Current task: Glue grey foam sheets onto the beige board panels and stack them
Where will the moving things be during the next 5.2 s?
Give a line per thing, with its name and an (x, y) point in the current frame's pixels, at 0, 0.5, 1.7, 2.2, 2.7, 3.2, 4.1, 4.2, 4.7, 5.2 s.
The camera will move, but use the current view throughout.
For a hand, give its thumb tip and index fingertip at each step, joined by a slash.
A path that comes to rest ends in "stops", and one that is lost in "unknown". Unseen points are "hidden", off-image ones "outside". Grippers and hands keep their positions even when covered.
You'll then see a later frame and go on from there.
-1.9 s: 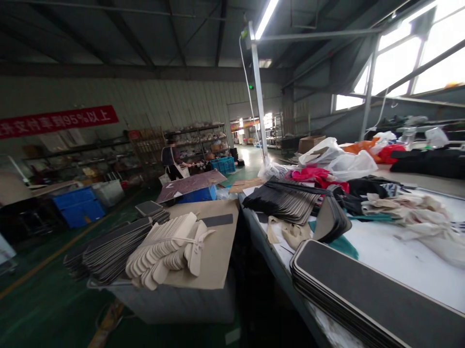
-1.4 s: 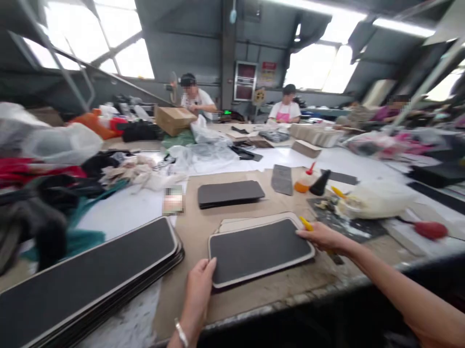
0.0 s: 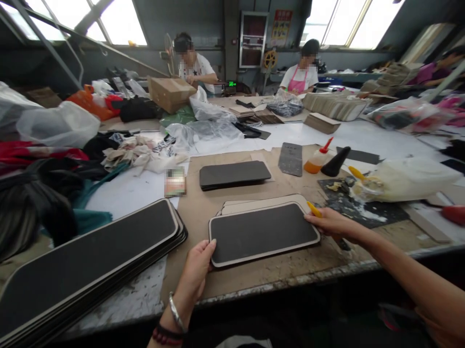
yellow-handled glue brush: (327, 224) (322, 224) (324, 225) (323, 225) (321, 226) (331, 219) (303, 178) (251, 182) (178, 202) (273, 187)
grey foam sheet: (263, 233) (258, 236) (265, 234) (260, 238) (258, 238) (257, 232) (238, 191) (174, 199) (87, 253) (157, 216)
beige board panel: (263, 235) (258, 238) (265, 236) (260, 240) (258, 240) (257, 233) (238, 192) (175, 201) (89, 255) (157, 217)
left hand: (221, 240)/(220, 248) (225, 244)/(221, 248) (221, 244)/(217, 251) (224, 246)/(220, 249) (226, 248)/(220, 248) (214, 244)/(212, 240) (176, 204)/(182, 207) (92, 223)/(102, 223) outside unknown
right hand: (299, 218)/(312, 225) (303, 225)/(313, 226) (298, 224)/(312, 224) (302, 223)/(311, 225) (303, 224)/(306, 226) (310, 216)/(315, 218) (277, 179)/(283, 181) (227, 180)/(238, 181) (158, 209)/(165, 210) (251, 176)/(257, 186)

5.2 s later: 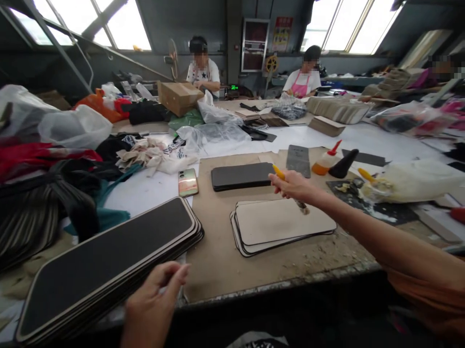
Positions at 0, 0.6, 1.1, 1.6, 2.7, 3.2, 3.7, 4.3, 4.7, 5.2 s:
yellow-handled glue brush: (290, 188) (327, 202) (424, 181) (382, 180) hidden (320, 201) (272, 243) (314, 237) (300, 233) (345, 212)
right hand: (268, 177)/(273, 187) (312, 199)/(316, 205) (412, 169)/(411, 177) (376, 182)/(376, 182) unknown

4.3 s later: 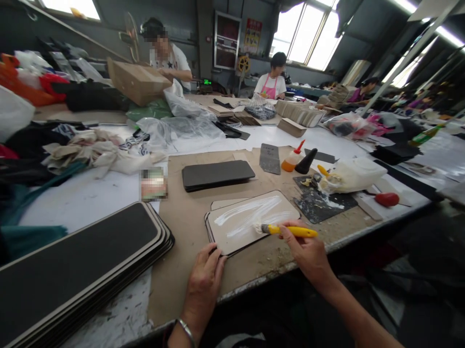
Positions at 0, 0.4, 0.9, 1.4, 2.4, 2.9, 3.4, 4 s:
yellow-handled glue brush: (285, 230) (272, 228) (308, 204) (289, 195) (274, 225) (255, 202) (242, 186) (232, 174)
left hand: (221, 259)/(222, 251) (221, 259)/(223, 253) (222, 260)/(223, 252) (222, 260)/(224, 252) (215, 251)/(218, 247) (223, 246)/(221, 237) (208, 209)/(208, 203) (200, 205)/(198, 198)
right hand: (281, 228)/(279, 228) (263, 229)/(261, 229) (302, 202)/(301, 204) (283, 195)/(281, 196) (268, 225)/(264, 223) (252, 199)/(252, 201) unknown

